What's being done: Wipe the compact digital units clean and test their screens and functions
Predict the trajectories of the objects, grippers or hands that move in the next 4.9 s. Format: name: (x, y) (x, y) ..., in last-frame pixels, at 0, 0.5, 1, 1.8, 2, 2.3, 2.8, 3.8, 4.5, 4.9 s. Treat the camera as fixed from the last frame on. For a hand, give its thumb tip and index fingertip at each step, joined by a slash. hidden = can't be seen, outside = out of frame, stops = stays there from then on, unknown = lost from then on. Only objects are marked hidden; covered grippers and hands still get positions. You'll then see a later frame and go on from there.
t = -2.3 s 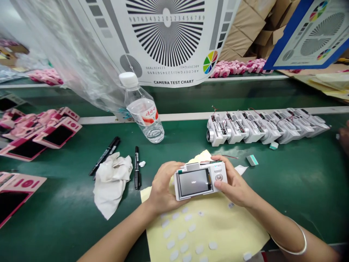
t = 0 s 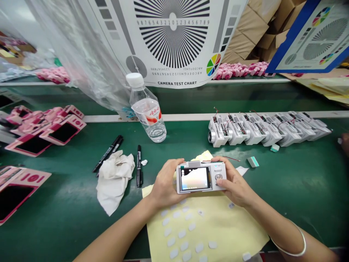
right hand: (215, 179)/(212, 161) (215, 180)/(212, 161) (215, 180)/(213, 160) (216, 176)/(214, 163) (216, 176)/(213, 163) (216, 177)/(214, 163) (216, 177)/(214, 163) (214, 178)/(213, 164) (215, 172)/(214, 164) (215, 171)/(214, 164)

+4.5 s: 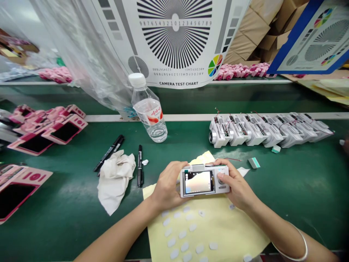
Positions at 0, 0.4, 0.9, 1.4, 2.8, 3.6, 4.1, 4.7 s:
white compact digital camera: (204, 180) (204, 181) (204, 180) (204, 180) (202, 193) (197, 192) (201, 197) (202, 197)
left hand: (197, 190)/(191, 166) (197, 189)/(191, 166) (198, 190)/(190, 165) (198, 189)/(189, 164) (206, 219)/(192, 179) (203, 205)/(193, 184) (205, 206)/(198, 192) (202, 205)/(198, 193)
right hand: (216, 172)/(215, 165) (217, 172)/(215, 165) (218, 173)/(214, 164) (219, 170)/(214, 160) (214, 173)/(208, 165) (246, 170)/(227, 166) (250, 179)/(224, 168) (252, 191)/(222, 168)

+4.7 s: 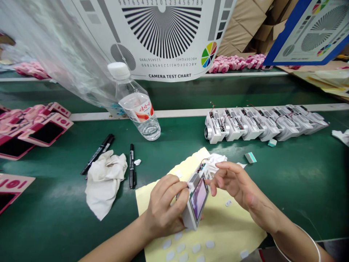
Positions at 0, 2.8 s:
white compact digital camera: (196, 197) (316, 159)
left hand: (197, 206)/(192, 194) (337, 230)/(346, 225)
right hand: (249, 193)/(216, 167) outside

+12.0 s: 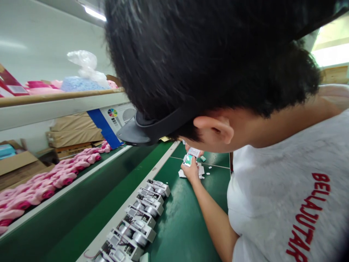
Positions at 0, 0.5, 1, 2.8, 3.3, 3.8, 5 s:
left hand: (206, 160)/(205, 158) (202, 159)/(197, 155) (200, 158)/(196, 156) (204, 166)/(204, 162) (204, 167)/(202, 162) (187, 233)/(164, 218) unknown
right hand: (191, 140)/(189, 139) (179, 132)/(177, 131) (180, 132)/(179, 131) unknown

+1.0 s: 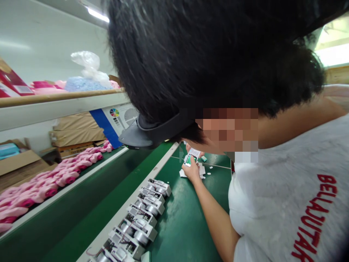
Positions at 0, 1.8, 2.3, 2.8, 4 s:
left hand: (202, 158)/(197, 156) (205, 167)/(205, 162) (205, 167)/(204, 162) (188, 233)/(165, 218) unknown

